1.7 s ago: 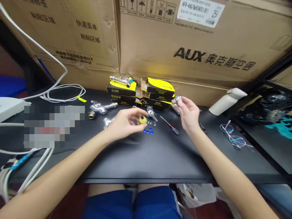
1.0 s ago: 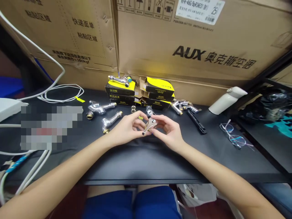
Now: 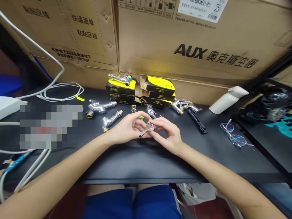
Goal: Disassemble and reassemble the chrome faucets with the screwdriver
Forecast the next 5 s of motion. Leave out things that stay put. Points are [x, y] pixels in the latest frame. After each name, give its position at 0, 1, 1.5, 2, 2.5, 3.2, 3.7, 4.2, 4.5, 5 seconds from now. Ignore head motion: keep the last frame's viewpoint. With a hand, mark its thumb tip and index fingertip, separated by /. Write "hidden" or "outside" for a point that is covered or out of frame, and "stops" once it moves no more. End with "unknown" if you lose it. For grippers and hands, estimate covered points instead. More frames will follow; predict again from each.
chrome faucet lever handle: [147, 129] [144, 112] [150, 120] [151, 128] [150, 128] [150, 124] [149, 122] [149, 122] [148, 125] [149, 121]
left hand: [153, 137]/[151, 123] [148, 120]/[146, 109] [149, 126]/[151, 117] [152, 133]/[153, 128] [152, 132]/[153, 129] [153, 130]/[152, 124] [152, 128]/[151, 121] stops
right hand: [152, 134]/[148, 122] [156, 125]/[155, 125] [155, 124]/[153, 125] [158, 122]/[152, 118] [156, 125]/[153, 124] [156, 124]/[156, 123] [156, 125]/[155, 123] [156, 125]/[152, 119] [156, 126]/[150, 122] [166, 116]/[161, 116]

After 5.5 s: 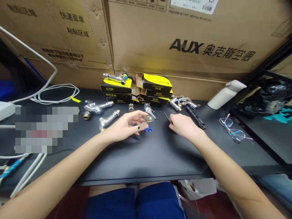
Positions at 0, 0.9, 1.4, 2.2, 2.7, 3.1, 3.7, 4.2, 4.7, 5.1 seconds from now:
chrome faucet lever handle: [146, 120] [149, 125] [150, 126] [150, 126] [150, 127] [151, 127] [150, 125] stops
red and purple screwdriver: [168, 119] [170, 112] [170, 113] [170, 114] [170, 115] [172, 113] [171, 110] [171, 113] [169, 113] [169, 112]
small silver screw: [149, 119] [152, 124] [153, 124] [153, 125] hidden hidden hidden hidden hidden hidden
left hand: [150, 127]/[150, 119] [151, 132]/[154, 125] [151, 133]/[154, 125] [151, 134]/[155, 125] [151, 134]/[155, 125] [150, 134]/[154, 126] [151, 132]/[153, 124] stops
right hand: [173, 123]/[172, 124] [185, 97]/[175, 108] [184, 97]/[175, 109] [184, 98]/[175, 111] [183, 100]/[174, 110] [188, 99]/[178, 96] [188, 95]/[177, 99] [181, 97]/[183, 107] [181, 99]/[182, 105] [184, 98]/[178, 104]

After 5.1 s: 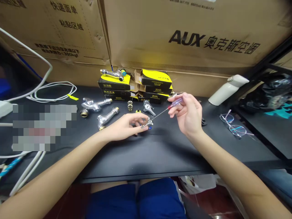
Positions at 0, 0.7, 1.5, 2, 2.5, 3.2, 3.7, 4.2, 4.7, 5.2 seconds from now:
chrome faucet lever handle: [148, 123] [148, 123] [132, 101] [132, 105] [130, 105] [132, 108] [132, 109] [131, 110] [132, 111] [131, 115]
red and purple screwdriver: [168, 108] [169, 109] [159, 111] [159, 111] [157, 113] [153, 117] [153, 118] [152, 119] [152, 121] [151, 124]
left hand: [150, 129]/[151, 121] [149, 129]/[150, 122] [133, 99]/[134, 109] [133, 103]/[134, 108] [133, 99]/[131, 109] [135, 104]/[131, 109] [136, 104]/[131, 109] [136, 104]/[131, 110] [135, 104]/[131, 110] [131, 107]/[128, 111]
right hand: [185, 93]/[178, 99] [182, 95]/[181, 101] [159, 115]/[158, 112] [159, 116]/[156, 114] [158, 118]/[156, 113] [154, 120]/[150, 122] [152, 117]/[150, 123] [151, 121]/[148, 124] [150, 122]/[151, 125] [149, 124]/[149, 128]

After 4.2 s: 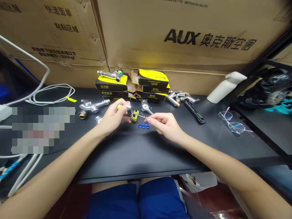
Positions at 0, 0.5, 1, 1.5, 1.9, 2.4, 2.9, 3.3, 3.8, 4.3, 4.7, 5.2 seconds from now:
chrome faucet lever handle: [128, 110] [129, 111] [127, 116] [119, 99] [124, 104] [124, 107] [125, 105] [126, 106] [128, 108] [133, 111] [137, 115] [143, 125]
yellow valve cartridge: [120, 107] [119, 108] [116, 110] [106, 100] [114, 107] [115, 108] [117, 109] [118, 110] [120, 112] [124, 114] [128, 118] [134, 125]
red and purple screwdriver: [147, 119] [148, 120] [147, 123] [156, 100] [159, 110] [159, 114] hidden hidden hidden [153, 112] stops
left hand: [132, 105]/[128, 110] [131, 104]/[128, 110] [127, 108]/[125, 112] [119, 93]/[114, 96] [130, 105]/[121, 99] [128, 108]/[124, 101] [132, 108]/[129, 99] [133, 109]/[131, 101] [135, 111]/[133, 104] [138, 114]/[136, 106] [142, 119]/[141, 112] [146, 129]/[146, 118]
right hand: [148, 120]/[145, 124] [148, 121]/[148, 124] [147, 124]/[146, 127] [162, 105]/[157, 104] [164, 111]/[161, 112] [160, 115]/[159, 117] [148, 125]/[146, 122] [148, 125]/[146, 124] [146, 127]/[146, 125] [146, 127]/[144, 126] [147, 126]/[147, 126] [148, 120]/[147, 121]

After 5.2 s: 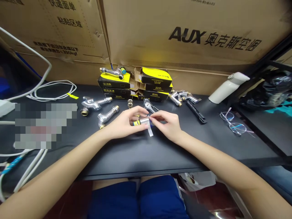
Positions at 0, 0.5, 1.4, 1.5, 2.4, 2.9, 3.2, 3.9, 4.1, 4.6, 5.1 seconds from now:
chrome faucet lever handle: [146, 123] [148, 126] [145, 114] [144, 112] [145, 122] [146, 123] [146, 120] [143, 116] stops
small blue cap: hidden hidden [150, 127] [150, 127] [149, 123] [148, 120] [148, 116] hidden hidden hidden hidden
left hand: [149, 127]/[149, 116] [151, 128]/[149, 120] [146, 114]/[143, 109] [144, 112]/[142, 107] [149, 125]/[149, 117] [149, 128]/[149, 120] [149, 125]/[148, 116] [148, 122]/[144, 113] [148, 123]/[145, 113] [149, 123]/[145, 117] [149, 123]/[146, 118]
right hand: [151, 119]/[150, 119] [150, 120]/[149, 121] [153, 119]/[150, 119] [150, 124]/[150, 124] [149, 122]/[153, 121] [149, 121]/[150, 119] [149, 119]/[149, 118] [151, 123]/[144, 115] [151, 123]/[144, 115] [151, 123]/[146, 119] [151, 124]/[147, 119]

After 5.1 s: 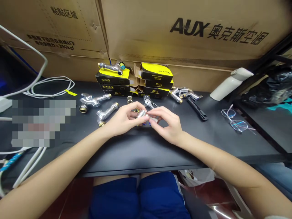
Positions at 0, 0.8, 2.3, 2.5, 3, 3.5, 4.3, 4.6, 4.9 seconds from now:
chrome faucet lever handle: [143, 114] [143, 114] [147, 115] [147, 115] [147, 116] [147, 116] [150, 112] [155, 108] [154, 108]
yellow valve cartridge: hidden hidden [142, 119] [142, 120] [143, 123] [143, 123] [146, 118] [149, 113] [149, 114]
chrome faucet body with brass ends: [106, 113] [106, 113] [106, 113] [106, 113] hidden hidden [116, 115] [131, 124] [133, 126]
left hand: [149, 120]/[146, 114] [149, 122]/[143, 110] [150, 124]/[150, 111] [149, 123]/[150, 113] [130, 104]/[128, 102] [123, 109]/[121, 102] [130, 102]/[127, 97] [142, 108]/[146, 104] [145, 110]/[148, 106]
right hand: [151, 121]/[147, 116] [150, 122]/[143, 111] [149, 118]/[148, 113] [148, 119]/[148, 115] [148, 118]/[148, 113] [148, 118]/[148, 114] [151, 115]/[152, 109] [156, 111]/[157, 105] [157, 110]/[157, 104]

